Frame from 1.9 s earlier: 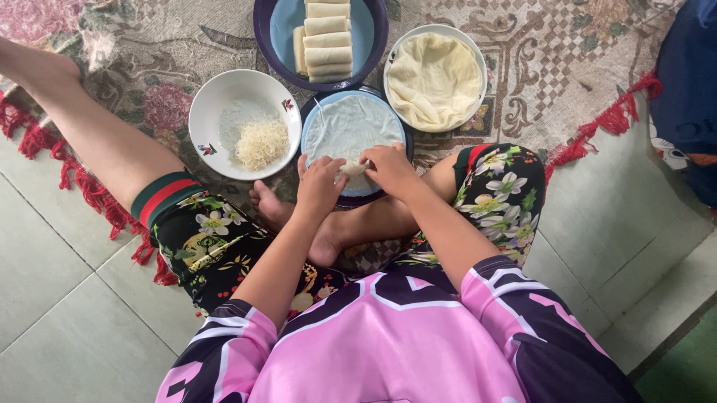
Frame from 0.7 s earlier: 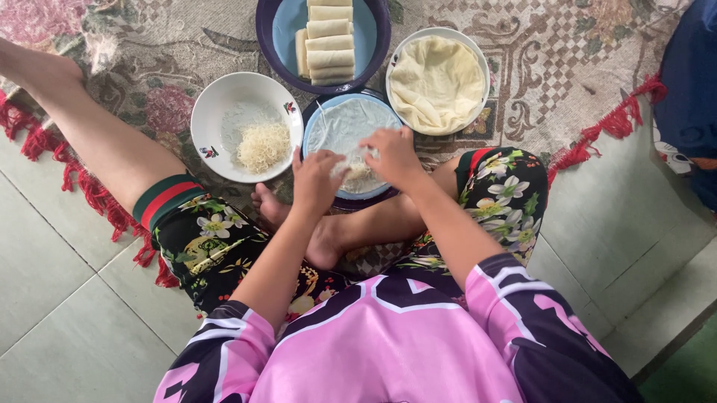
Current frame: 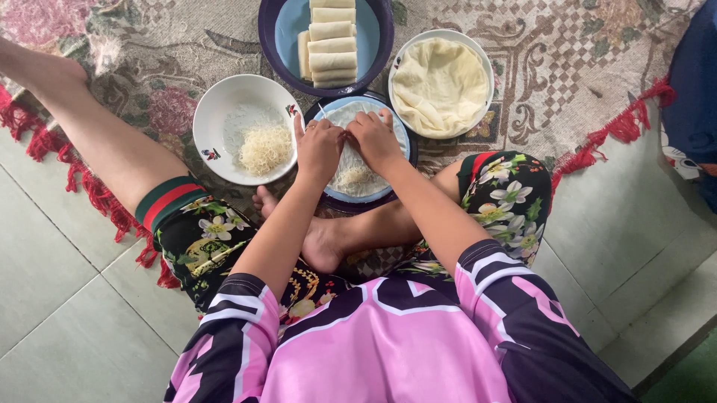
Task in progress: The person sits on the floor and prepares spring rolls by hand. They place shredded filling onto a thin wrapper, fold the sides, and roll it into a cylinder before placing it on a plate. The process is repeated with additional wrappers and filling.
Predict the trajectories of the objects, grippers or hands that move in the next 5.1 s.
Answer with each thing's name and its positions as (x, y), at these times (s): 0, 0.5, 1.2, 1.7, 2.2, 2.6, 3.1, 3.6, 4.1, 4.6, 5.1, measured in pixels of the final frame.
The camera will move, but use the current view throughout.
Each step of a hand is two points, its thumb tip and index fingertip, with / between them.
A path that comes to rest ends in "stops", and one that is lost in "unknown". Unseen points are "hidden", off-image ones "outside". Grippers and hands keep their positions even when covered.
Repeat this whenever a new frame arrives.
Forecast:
clump of shredded filling: (354, 176) (354, 176) (361, 173) (357, 172) (274, 143) (261, 135) (268, 131) hidden hidden hidden hidden
left hand: (344, 138)/(341, 136) (350, 153)/(349, 146) (365, 185)/(354, 163) (351, 172)/(350, 160) (282, 164)/(264, 131) (255, 141)/(249, 131) (279, 156)/(271, 151) (278, 156)/(270, 154) (273, 154)/(268, 154) (277, 150)/(272, 129) (255, 125)/(247, 108)
right hand: (344, 135)/(352, 133) (354, 150)/(361, 149) (375, 167)/(368, 163) (365, 162)/(366, 159) (287, 147)/(278, 133) (273, 131)/(266, 118) (290, 136)/(292, 136) (280, 155)/(283, 137) (282, 143)/(284, 143) (268, 142)/(274, 138) (251, 125)/(252, 118)

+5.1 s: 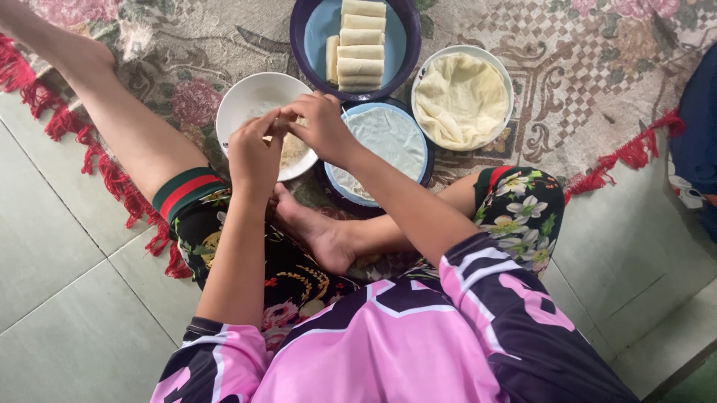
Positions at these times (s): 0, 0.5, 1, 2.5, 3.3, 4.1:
left hand: (282, 128)/(277, 110) (381, 174)/(387, 157) (377, 189)/(381, 173) (362, 177)/(368, 170) (372, 187)/(374, 178) (371, 193)/(373, 180)
right hand: (278, 127)/(280, 121) (381, 170)/(387, 165) (376, 181)/(384, 183) (391, 181)/(387, 172) (386, 180)/(384, 177) (380, 188)/(380, 180)

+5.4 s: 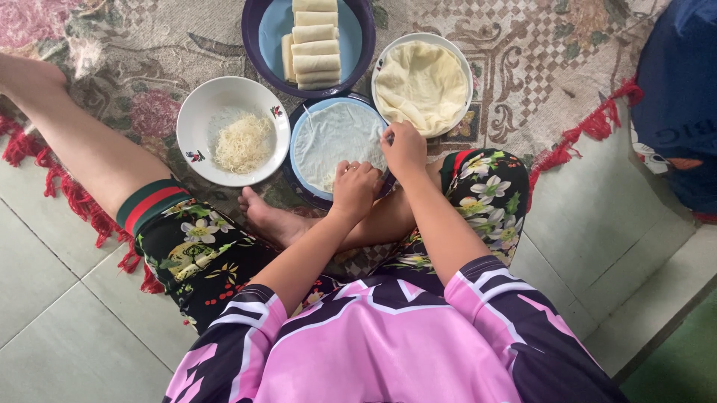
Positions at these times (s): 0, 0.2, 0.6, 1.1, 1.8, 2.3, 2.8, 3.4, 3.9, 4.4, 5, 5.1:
thin spring roll wrapper: (338, 141) (338, 140) (330, 135) (329, 132) (330, 132) (329, 146) (330, 156) (333, 160) (336, 162) (342, 152) (348, 154) (348, 153)
left hand: (381, 181)/(375, 179) (384, 178)/(378, 168) (377, 159)/(343, 123) (350, 157)/(330, 128) (347, 165)/(334, 142) (301, 168)/(283, 154) (312, 177)/(285, 149) (313, 171)/(294, 155) (308, 165)/(305, 159) (330, 164)/(317, 136) (346, 166)/(352, 151) (347, 167)/(352, 153)
right hand: (383, 140)/(385, 137) (380, 138)/(382, 138) (358, 134)/(354, 122) (348, 136)/(344, 120) (349, 141)/(344, 133) (343, 124)/(338, 115) (308, 124)/(297, 126) (307, 128)/(305, 129) (312, 131)/(298, 146) (328, 115)/(319, 113) (317, 129)/(327, 113) (314, 133)/(324, 115)

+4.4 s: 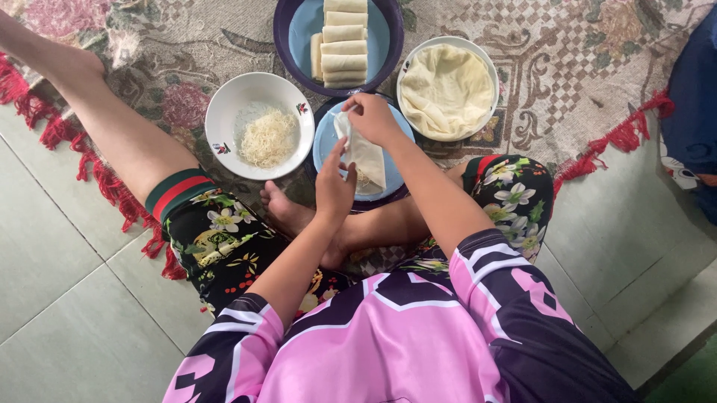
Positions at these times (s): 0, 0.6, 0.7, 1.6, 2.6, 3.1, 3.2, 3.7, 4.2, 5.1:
left hand: (352, 165)/(341, 138) (366, 169)/(373, 154) (366, 170)/(372, 156) (371, 171)/(371, 156) (356, 183)/(351, 174) (354, 179)/(352, 176) (355, 179)/(353, 175) (357, 181)/(356, 176) (359, 181)/(358, 176) (358, 176)/(366, 171)
right hand: (352, 118)/(343, 115) (341, 130)/(352, 116) (337, 135)/(349, 117) (354, 116)/(348, 110) (348, 126)/(354, 121) (335, 119)/(335, 109) (339, 119)/(339, 110) (346, 119)/(342, 108) (343, 116)/(338, 104) (392, 178)/(388, 188)

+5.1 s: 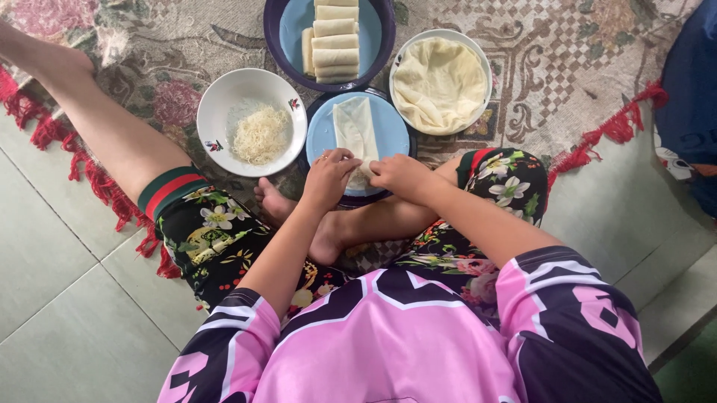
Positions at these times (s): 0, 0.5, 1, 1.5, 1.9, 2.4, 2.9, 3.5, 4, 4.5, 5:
left hand: (351, 170)/(359, 165) (354, 172)/(359, 167) (359, 171)/(358, 166) (357, 173)/(355, 164) (353, 164)/(353, 152) (353, 157)/(351, 148) (352, 161)/(346, 148) (352, 171)/(353, 159) (351, 166)/(352, 157) stops
right hand: (385, 171)/(381, 181) (381, 175)/(384, 182) (377, 178)/(374, 177) (379, 154)/(377, 152) (374, 167)/(371, 145) (377, 156)/(372, 145) (373, 156)/(363, 140) (370, 166)/(367, 157) (371, 163)/(368, 160) (372, 156)/(368, 147) (368, 154)/(367, 151)

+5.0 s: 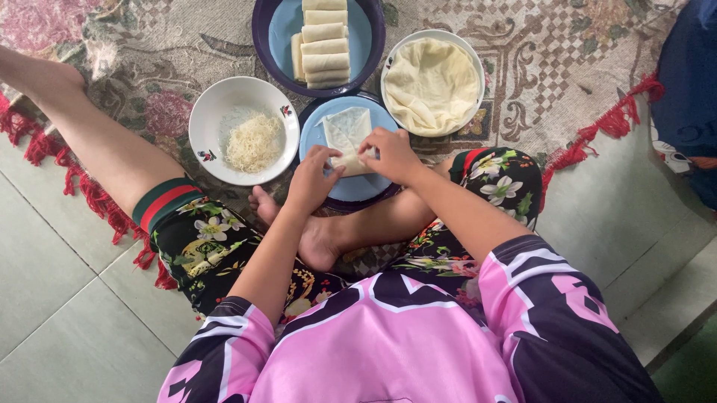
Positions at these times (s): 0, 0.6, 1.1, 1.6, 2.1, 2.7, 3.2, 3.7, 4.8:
right hand: (361, 157)/(360, 154) (342, 145)/(345, 138) (343, 139)/(347, 139) (351, 139)/(355, 139) (357, 140)/(356, 135) (370, 168)/(365, 160) (364, 174)/(362, 159) (365, 168)/(359, 163) (366, 155)/(361, 156)

